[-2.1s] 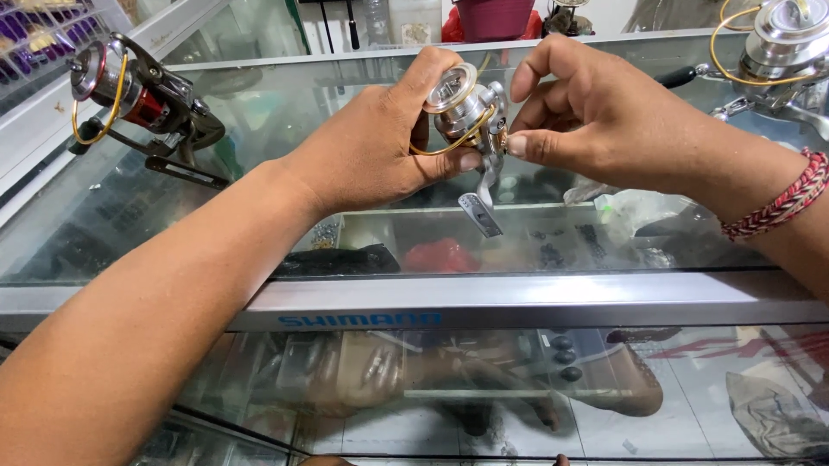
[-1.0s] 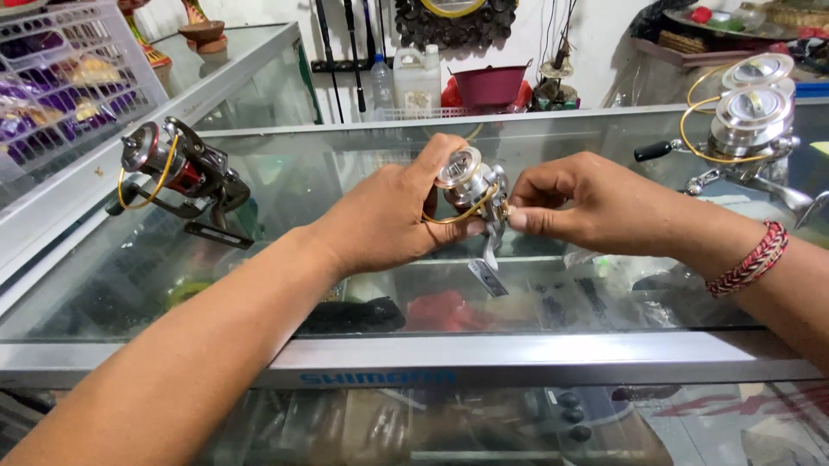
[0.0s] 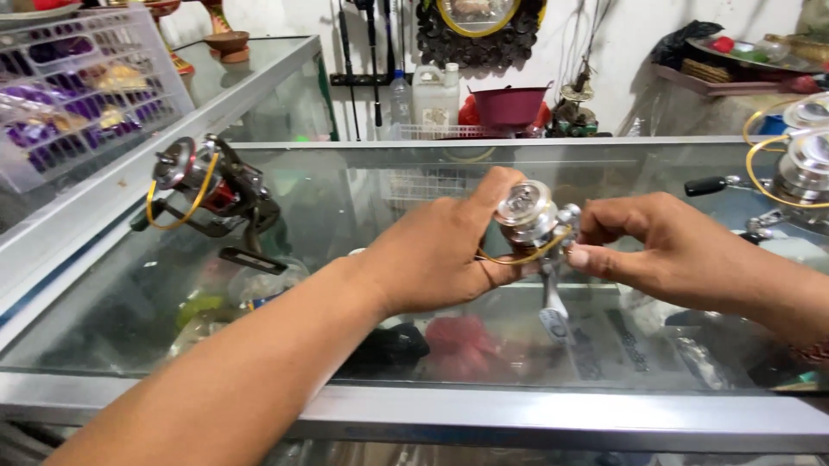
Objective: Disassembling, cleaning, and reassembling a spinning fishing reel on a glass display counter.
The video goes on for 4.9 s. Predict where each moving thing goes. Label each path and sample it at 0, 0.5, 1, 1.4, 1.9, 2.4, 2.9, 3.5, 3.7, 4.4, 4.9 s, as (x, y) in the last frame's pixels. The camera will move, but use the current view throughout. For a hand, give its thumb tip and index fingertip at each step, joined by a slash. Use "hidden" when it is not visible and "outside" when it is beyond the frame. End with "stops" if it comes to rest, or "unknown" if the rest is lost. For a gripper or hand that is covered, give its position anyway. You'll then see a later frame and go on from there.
silver spinning reel body with gold bail: (547, 241) (543, 237) (547, 237) (549, 238) (557, 246) (637, 294) (637, 294) (637, 294) (637, 294) (637, 294) (650, 227)
silver reel spool: (526, 214) (528, 215) (526, 214) (521, 213) (524, 215) (559, 225) (559, 225) (559, 225) (559, 225) (559, 225) (572, 195)
reel crank handle with black knob: hidden hidden hidden hidden hidden (548, 312) (548, 312) (548, 312) (548, 312) (548, 312) (565, 260)
small silver handle screw cap: (570, 245) (573, 251) (571, 248) (570, 248) (595, 235) (622, 210) (605, 254) (369, 282) (366, 274) hidden hidden
left hand: (528, 271)/(524, 194) (529, 271)/(522, 198) (526, 270)/(521, 192) (525, 270)/(525, 195) (515, 284)/(525, 197) (560, 221)/(562, 142) (626, 271)/(644, 259) (376, 288)/(373, 281) (371, 283)/(370, 273) (478, 248)/(479, 201) (557, 221)/(578, 198)
right hand: (567, 258)/(586, 268) (570, 263)/(583, 261) (567, 264)/(585, 263) (568, 265)/(575, 261) (594, 249)/(589, 239) (624, 223)/(618, 201) (608, 262)/(608, 225) (587, 373)/(542, 329) (573, 330)/(550, 320) (616, 196)/(616, 194) (562, 256)/(541, 217)

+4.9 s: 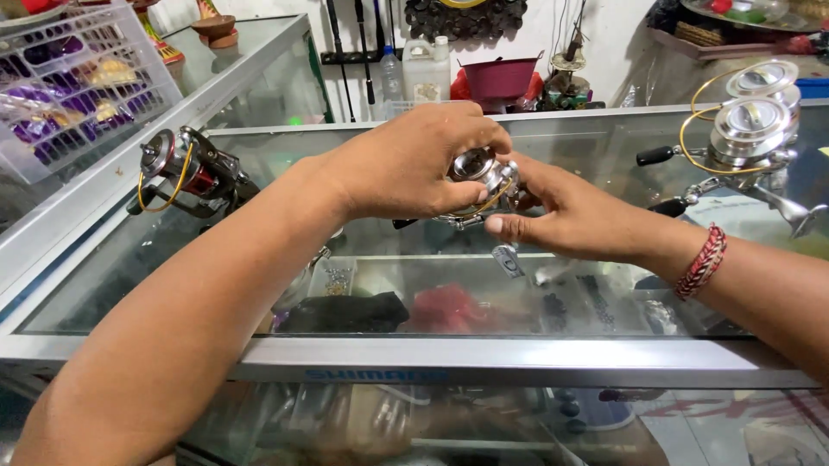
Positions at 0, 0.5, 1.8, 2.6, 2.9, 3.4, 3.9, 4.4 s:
silver spinning reel body with gold bail: (497, 189) (482, 192) (499, 199) (510, 201) stops
silver reel spool: (474, 166) (434, 134) hidden (371, 211) stops
tiny spool washer: hidden hidden hidden (492, 186) (464, 203) (420, 229) (380, 252) (380, 252)
left hand: (482, 189)/(502, 168) (448, 140)/(455, 113) (485, 200)/(505, 169) (480, 174)/(478, 174) (414, 167)/(420, 167) (357, 242)/(360, 256) (386, 184)/(384, 191) (388, 169)/(411, 189)
right hand: (488, 220)/(478, 186) (491, 221)/(470, 186) (504, 234)/(498, 204) (503, 234)/(489, 195) (504, 229)/(501, 202) (507, 222)/(508, 205) (510, 227)/(506, 202) (511, 230)/(510, 207)

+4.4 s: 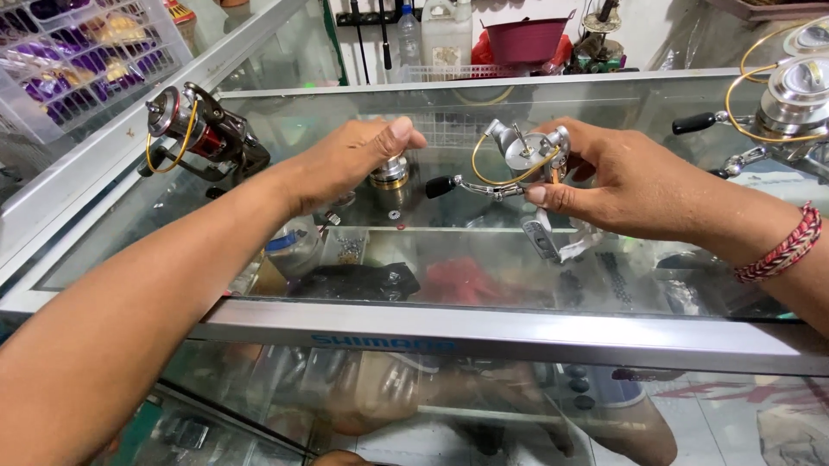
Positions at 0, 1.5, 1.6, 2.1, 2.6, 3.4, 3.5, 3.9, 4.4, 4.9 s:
silver spinning reel body with gold bail: (531, 158) (529, 161) (527, 163) (520, 161) (551, 130) (572, 106) (583, 92) (577, 103) (578, 103) (540, 139)
silver reel spool: (390, 170) (410, 181) (416, 187) stops
reel crank handle with black knob: (466, 185) (463, 187) (464, 189) (465, 187) (512, 162) (504, 106) (492, 101) (494, 178) (489, 188) (501, 187)
left hand: (403, 124)/(427, 151) (391, 111)/(449, 152) (379, 115)/(428, 134) (406, 142)/(408, 126) (485, 197)/(495, 116) (504, 132)/(500, 143) (492, 132)/(487, 145) (469, 175)/(469, 176) (448, 161)/(482, 179) (452, 88)/(485, 113)
right hand: (531, 196)/(531, 171) (529, 203)/(520, 159) (530, 203)/(521, 163) (519, 202)/(509, 136) (543, 160)/(521, 121) (572, 135)/(546, 89) (582, 121)/(556, 76) (571, 128)/(548, 89) (576, 134)/(552, 88) (540, 184)/(524, 128)

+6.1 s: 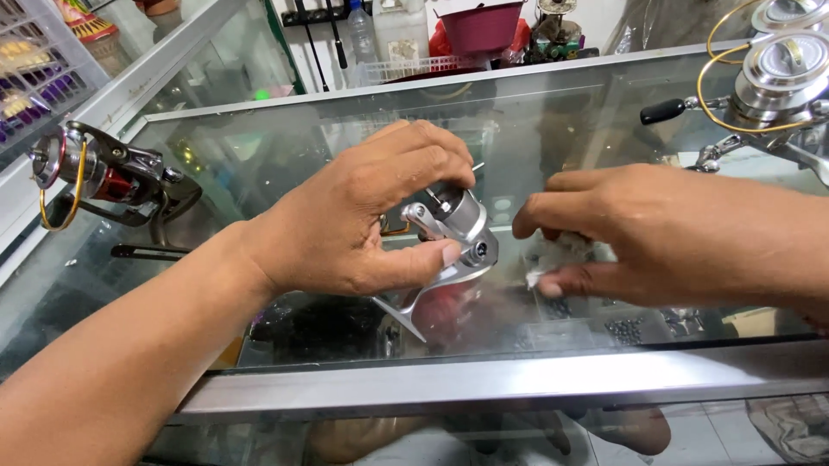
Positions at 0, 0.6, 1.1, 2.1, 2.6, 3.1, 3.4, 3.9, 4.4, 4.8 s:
silver spinning reel body with gold bail: (456, 228) (458, 232) (463, 236) (482, 235) (488, 237) (480, 230) (488, 236) (460, 198) (482, 233) (491, 229)
crumpled white tissue: (557, 256) (502, 271) (504, 218) (507, 208) (539, 182) (537, 258) (556, 167) (560, 187) (564, 207) (564, 207)
left hand: (454, 247)/(467, 195) (461, 260)/(476, 200) (470, 265)/(480, 199) (505, 296)/(495, 127) (508, 302)/(497, 123) (517, 301)/(495, 116) (517, 303)/(500, 130) (502, 244)/(458, 130) (521, 298)/(499, 189) (484, 264)/(482, 230)
right hand: (551, 283)/(529, 240) (509, 280)/(499, 266) (507, 290)/(485, 285) (534, 209)/(509, 200) (538, 193)/(538, 165) (530, 283)/(514, 243) (539, 196)/(545, 176) (579, 247)/(519, 233) (583, 356)/(557, 373) (580, 359)/(556, 374)

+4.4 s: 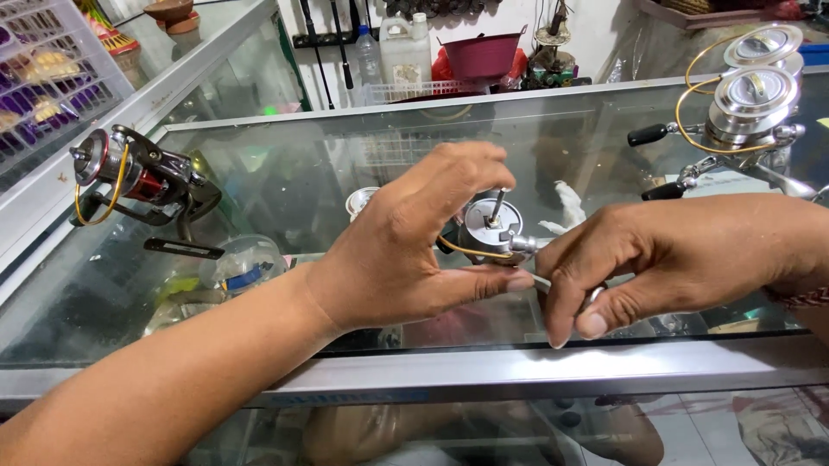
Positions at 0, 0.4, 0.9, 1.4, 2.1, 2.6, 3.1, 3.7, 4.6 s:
silver spinning reel body with gold bail: (492, 230) (501, 226) (498, 217) (495, 215) (482, 210) (515, 153) (494, 208) (571, 232) (564, 237)
left hand: (526, 286)/(508, 191) (495, 254)/(494, 225) (484, 234)/(488, 229) (486, 238)/(474, 247) (448, 188)/(460, 165) (427, 155)/(434, 154) (420, 166)/(418, 152) (465, 144)/(456, 159) (445, 202)/(464, 198)
right hand: (580, 334)/(556, 357) (577, 339)/(556, 359) (562, 332)/(540, 348) (560, 333)/(536, 347) (564, 304)/(535, 315) (566, 212)/(549, 223) (542, 277)/(521, 281) (590, 297)/(573, 310) (616, 270)/(606, 312)

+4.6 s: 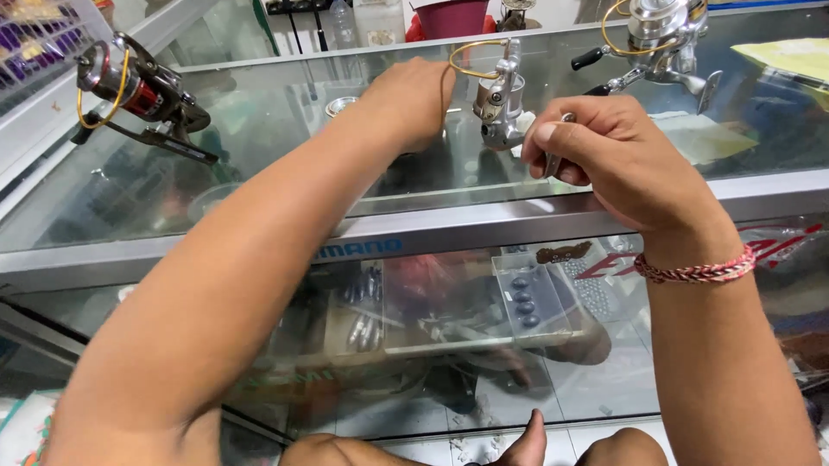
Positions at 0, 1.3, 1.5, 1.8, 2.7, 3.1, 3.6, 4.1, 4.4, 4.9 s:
silver spinning reel body with gold bail: (499, 104) (477, 102) (463, 116) (460, 118) (459, 119) (463, 118) (458, 124) (487, 103) (473, 111) (474, 109)
reel crank handle with black knob: hidden (397, 200) (400, 203) (398, 206) (402, 212) (407, 210) (421, 197) (429, 152) (422, 167) (422, 167)
left hand: (412, 113)/(428, 109) (419, 168)/(421, 167) (420, 170)/(422, 170) (419, 171)/(422, 172) (420, 173)/(416, 176) (432, 172)/(425, 164) (411, 153)/(409, 160) (281, 141)/(283, 138) (292, 157)/(301, 147) (316, 175)/(323, 155)
right hand: (539, 128)/(533, 163) (537, 136)/(530, 175) (527, 144)/(522, 186) (524, 152)/(518, 193) (505, 192)/(502, 218) (512, 191)/(504, 219) (513, 185)/(504, 215) (504, 148)/(495, 176) (489, 171)/(479, 181) (483, 174)/(479, 161)

